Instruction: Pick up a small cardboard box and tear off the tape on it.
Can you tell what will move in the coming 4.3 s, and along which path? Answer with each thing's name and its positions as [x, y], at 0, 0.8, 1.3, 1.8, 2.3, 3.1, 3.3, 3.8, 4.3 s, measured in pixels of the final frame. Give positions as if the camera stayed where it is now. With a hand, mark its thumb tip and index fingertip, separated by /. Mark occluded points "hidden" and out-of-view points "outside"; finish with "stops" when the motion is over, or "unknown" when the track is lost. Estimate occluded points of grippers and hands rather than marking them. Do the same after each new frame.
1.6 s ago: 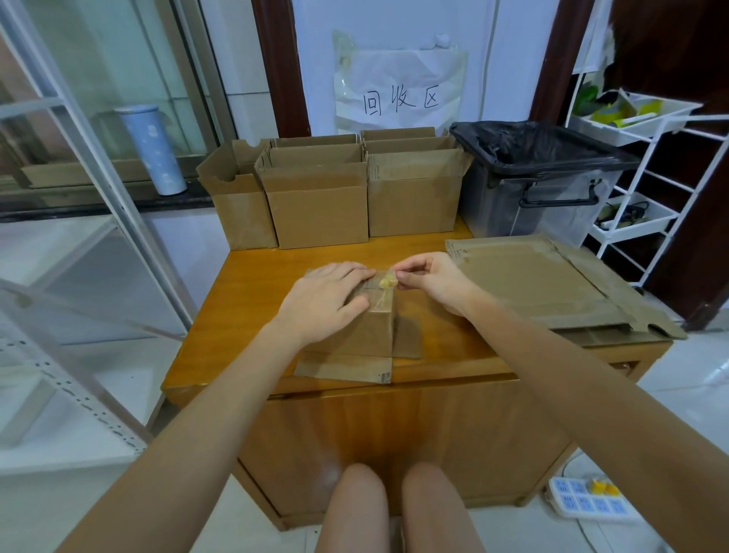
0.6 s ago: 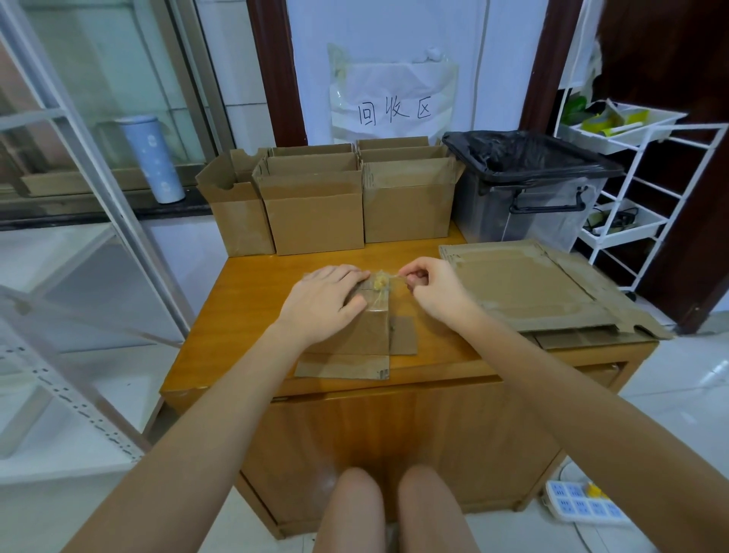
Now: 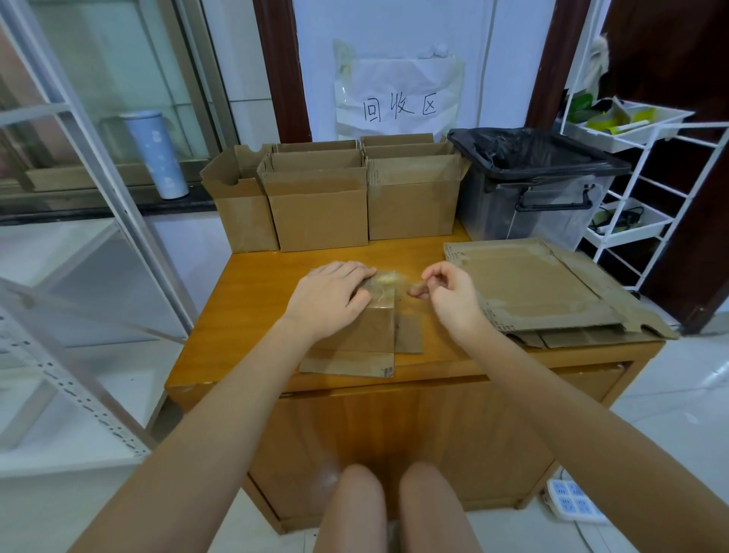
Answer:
strip of clear packing tape: [395, 282] [391, 278] [407, 289] [411, 292] [406, 280] [392, 269] [398, 283] [404, 288] [400, 298]
right hand: [430, 279]/[418, 278] [399, 290]/[398, 284] [411, 298]/[409, 294] [429, 288]/[418, 281] [407, 276]/[417, 282] [390, 263]/[398, 234] [396, 276]/[392, 264] [417, 294]/[385, 280] [389, 312]/[387, 286]

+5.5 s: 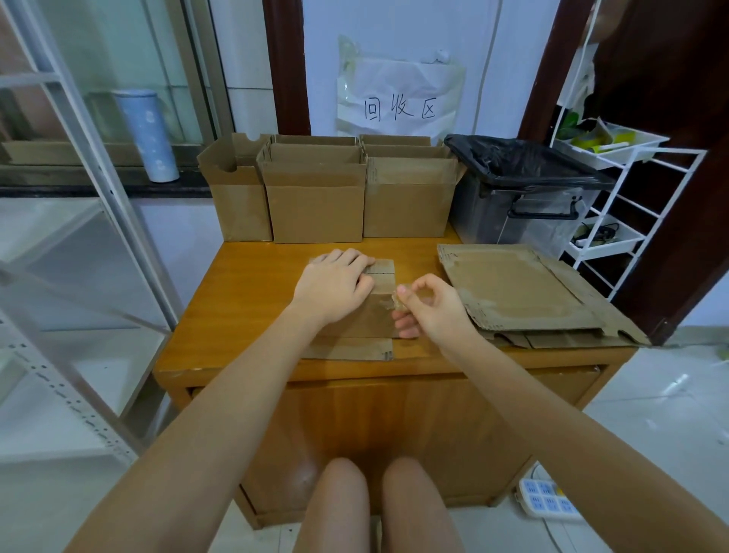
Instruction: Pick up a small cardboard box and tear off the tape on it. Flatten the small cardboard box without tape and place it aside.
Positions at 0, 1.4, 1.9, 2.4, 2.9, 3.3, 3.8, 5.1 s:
small cardboard box: [353, 306] [354, 301] [352, 301] [352, 299] [351, 298] [361, 284] [379, 265] [394, 250]
strip of clear packing tape: [398, 301] [394, 309] [397, 303] [390, 306] [391, 322] [434, 260] [464, 188] [512, 174]
left hand: [368, 268]/[370, 253] [366, 261]/[358, 256] [364, 262]/[353, 257] [364, 262]/[354, 256] [363, 259]/[351, 252] [384, 244]/[369, 243] [414, 253]/[388, 227] [428, 245]/[403, 219]
right hand: [396, 285]/[403, 290] [400, 334]/[397, 303] [397, 312]/[406, 298] [382, 316]/[392, 298] [405, 340]/[393, 315] [439, 259]/[433, 243] [466, 184]/[469, 185] [520, 147]/[519, 154]

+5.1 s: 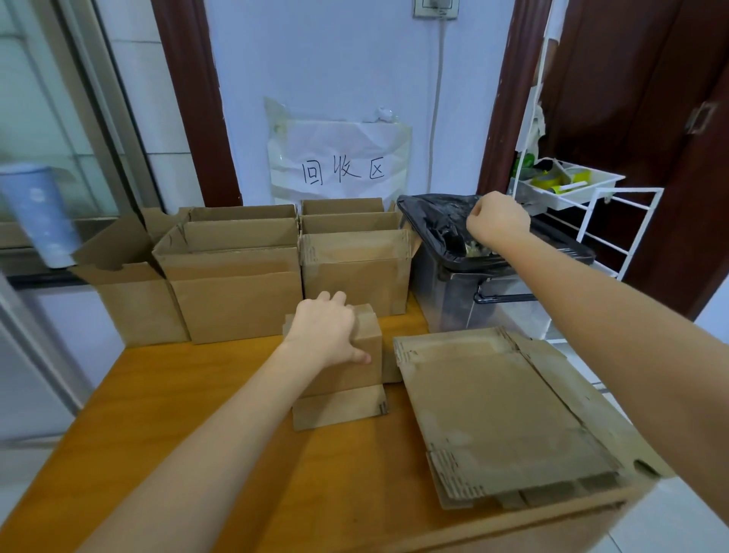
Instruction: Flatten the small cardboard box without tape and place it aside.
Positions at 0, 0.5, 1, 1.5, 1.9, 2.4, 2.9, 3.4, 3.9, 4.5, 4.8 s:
small cardboard box: [335, 359] [289, 420] [269, 478] [268, 486] [265, 500] [264, 505] [272, 487] [280, 468] stops
left hand: [377, 351]/[346, 315] [340, 416]/[306, 363] [301, 472]/[279, 401] [241, 480]/[224, 411] [227, 492]/[220, 446] [221, 493]/[211, 503] [222, 496]/[216, 496] [226, 491]/[215, 507] [236, 482]/[241, 449] [256, 471]/[252, 433] [248, 465]/[205, 411]
right hand: [479, 218]/[479, 225] [360, 282]/[351, 279] [306, 422]/[291, 406] [284, 465]/[292, 412] [294, 473]/[306, 432] [353, 435]/[314, 438] [310, 415]/[306, 386] [317, 348]/[322, 358] [296, 392]/[346, 352] [298, 413]/[341, 363] [287, 408]/[342, 357]

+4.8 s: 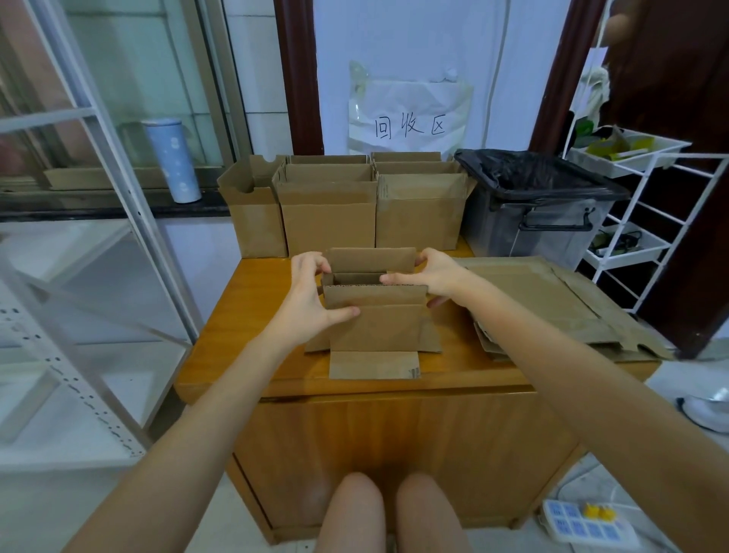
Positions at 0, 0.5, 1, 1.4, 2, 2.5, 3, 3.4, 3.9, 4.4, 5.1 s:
small cardboard box: [376, 314] [378, 311] [377, 308] [374, 294] [357, 302] [358, 321] [348, 336] [348, 335] [361, 329] [443, 253] [525, 311]
left hand: [357, 305]/[332, 268] [359, 304]/[333, 259] [362, 312]/[318, 258] [349, 279]/[318, 264] [333, 264]/[307, 288] [325, 284]/[305, 284] [355, 333]/[337, 306] [354, 335]/[349, 313] [340, 337]/[309, 319] [442, 265]/[400, 243] [541, 310]/[500, 289]
right hand: [382, 273]/[415, 255] [400, 265]/[411, 261] [429, 283]/[416, 272] [392, 281]/[403, 261] [377, 267]/[380, 278] [382, 293]/[395, 285] [358, 337]/[366, 305] [359, 339]/[368, 313] [373, 334]/[400, 313] [476, 249]/[497, 235] [555, 305]/[572, 293]

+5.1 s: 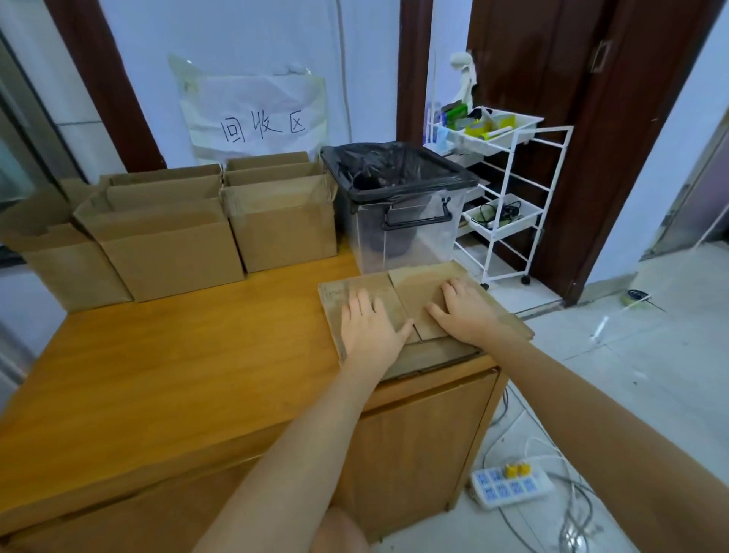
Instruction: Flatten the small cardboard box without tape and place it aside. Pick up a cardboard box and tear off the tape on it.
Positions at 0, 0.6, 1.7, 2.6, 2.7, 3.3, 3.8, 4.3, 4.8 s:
small cardboard box: [410, 308] [407, 303] [423, 292] stops
left hand: [411, 313]/[373, 296] [397, 302]/[388, 282] [277, 268]/[258, 232] [281, 247]/[238, 231] [278, 247]/[242, 233] [260, 242]/[228, 233] [268, 245]/[238, 245] [254, 253]/[234, 249] [252, 245]/[229, 236]
right hand: [428, 302]/[445, 284] [419, 289]/[427, 284] [314, 270]/[326, 264] [315, 256]/[327, 242] [316, 256]/[328, 242] [306, 243]/[337, 211] [314, 240]/[338, 222] [313, 246]/[344, 230] [310, 245]/[336, 231]

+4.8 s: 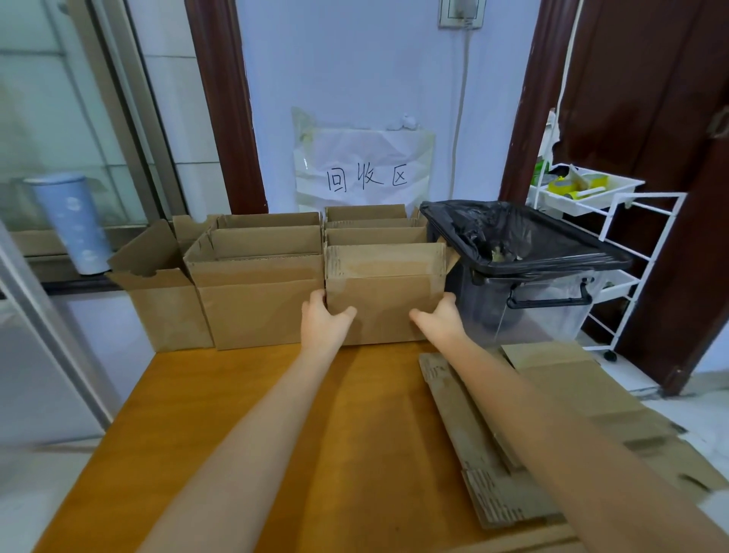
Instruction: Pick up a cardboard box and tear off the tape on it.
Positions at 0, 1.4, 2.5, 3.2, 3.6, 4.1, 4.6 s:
larger taped cardboard box: [385, 291] [394, 304] [339, 341] [307, 425] [320, 475] [316, 470] [323, 457]
left hand: [355, 307]/[328, 291] [338, 296]/[334, 294] [261, 313]/[273, 316] [190, 379]/[224, 388] [245, 435]/[248, 417] [249, 455]/[230, 408] [274, 477]/[215, 400]
right hand: [411, 310]/[439, 297] [434, 314]/[462, 295] [404, 320]/[425, 292] [373, 410]/[408, 343] [384, 409]/[412, 383] [407, 381]/[419, 393] [385, 308]/[407, 338]

